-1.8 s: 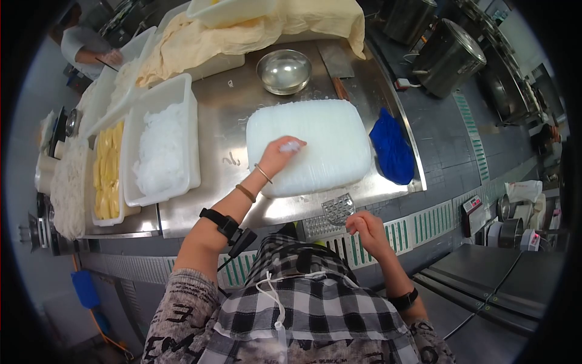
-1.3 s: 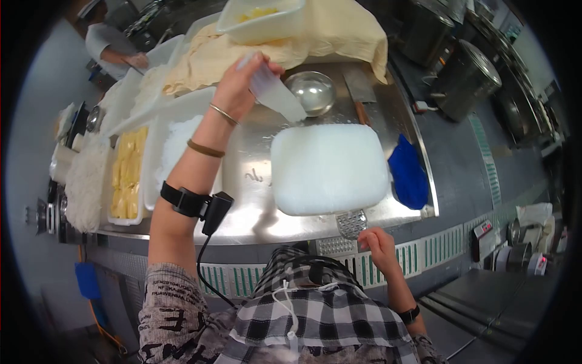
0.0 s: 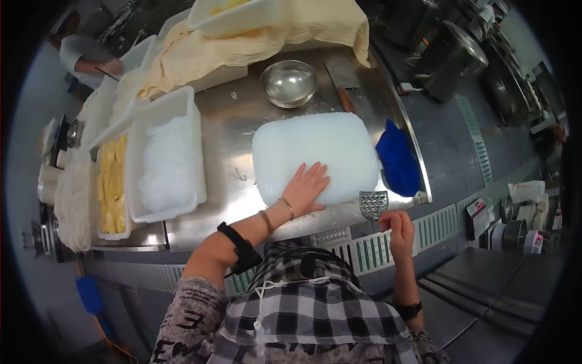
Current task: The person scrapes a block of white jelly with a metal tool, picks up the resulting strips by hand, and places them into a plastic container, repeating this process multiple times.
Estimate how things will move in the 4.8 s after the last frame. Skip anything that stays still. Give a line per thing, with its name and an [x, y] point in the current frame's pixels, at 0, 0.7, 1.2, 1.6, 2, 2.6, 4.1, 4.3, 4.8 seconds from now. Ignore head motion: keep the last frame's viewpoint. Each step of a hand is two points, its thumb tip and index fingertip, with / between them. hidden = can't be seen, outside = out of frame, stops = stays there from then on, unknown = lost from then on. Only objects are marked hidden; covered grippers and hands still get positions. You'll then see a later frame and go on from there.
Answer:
perforated metal scraper: [373, 204] [353, 168] [290, 105] [285, 91] [294, 76] [255, 115] [276, 202] [284, 212] [293, 219]
small white jelly scrap: hidden [249, 128] [249, 128] [230, 122] [215, 118] hidden hidden hidden hidden
left hand: [321, 208]/[328, 182] [197, 114]/[203, 112] [199, 139]/[200, 136] [233, 127]/[230, 125] [218, 113]/[221, 116] [134, 143]/[137, 143] [273, 214]/[259, 206] [263, 212]/[255, 206] [278, 220]/[295, 191]
right hand: [394, 215]/[385, 219] [373, 175]/[367, 181] [301, 98]/[300, 106] [289, 81]/[289, 87] [323, 62]/[315, 66] [261, 94]/[262, 105] [287, 206]/[286, 211] [289, 229]/[289, 229] [295, 251]/[296, 246]

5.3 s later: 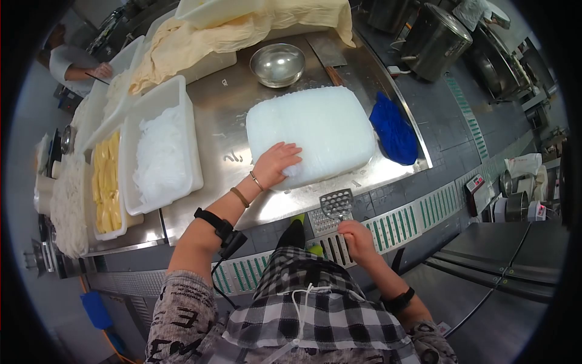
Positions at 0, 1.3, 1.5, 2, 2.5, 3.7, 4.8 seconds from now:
perforated metal scraper: [336, 204] [330, 177] [311, 160] [230, 113] [229, 127] [262, 181] [336, 194]
bunch of white jelly strips: [291, 167] [152, 151] hidden hidden hidden hidden hidden
left hand: [288, 173]/[302, 157] [113, 137]/[115, 136] [134, 179]/[125, 172] [236, 170]/[244, 166] [230, 146]/[246, 146] [243, 135]/[255, 143] [247, 151]/[252, 150]
right hand: [343, 234]/[341, 232] [349, 197]/[341, 198] [333, 170]/[325, 174] [227, 92]/[232, 102] [231, 116]/[239, 126] [267, 204]/[268, 203] [340, 218]/[337, 216]

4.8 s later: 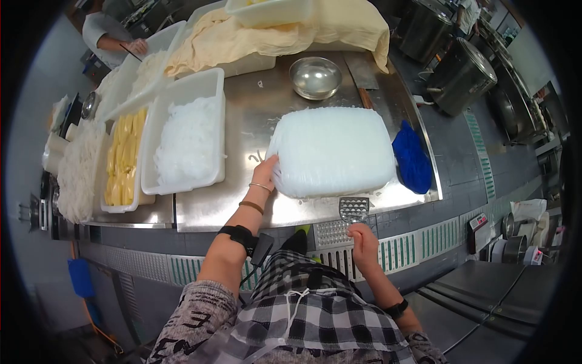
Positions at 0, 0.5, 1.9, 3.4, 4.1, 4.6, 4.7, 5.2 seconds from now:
perforated metal scraper: [354, 209] [358, 203] [296, 107] [310, 175] [318, 201] [327, 176] [328, 169] [346, 179]
bunch of white jelly strips: hidden hidden hidden hidden hidden [320, 167] [325, 161] [286, 107]
left hand: [275, 154]/[278, 155] [272, 149]/[275, 149] [316, 214]/[319, 213] [282, 180]/[323, 195] [293, 192]/[307, 204] [317, 178]/[330, 154] [319, 176]/[334, 162] [286, 96]/[292, 93]
right hand: [354, 233]/[352, 231] [364, 224]/[359, 223] [303, 87]/[301, 98] [320, 183]/[317, 187] [323, 225]/[325, 223] [331, 139]/[332, 155] [333, 128]/[332, 142] [373, 140]/[370, 152]

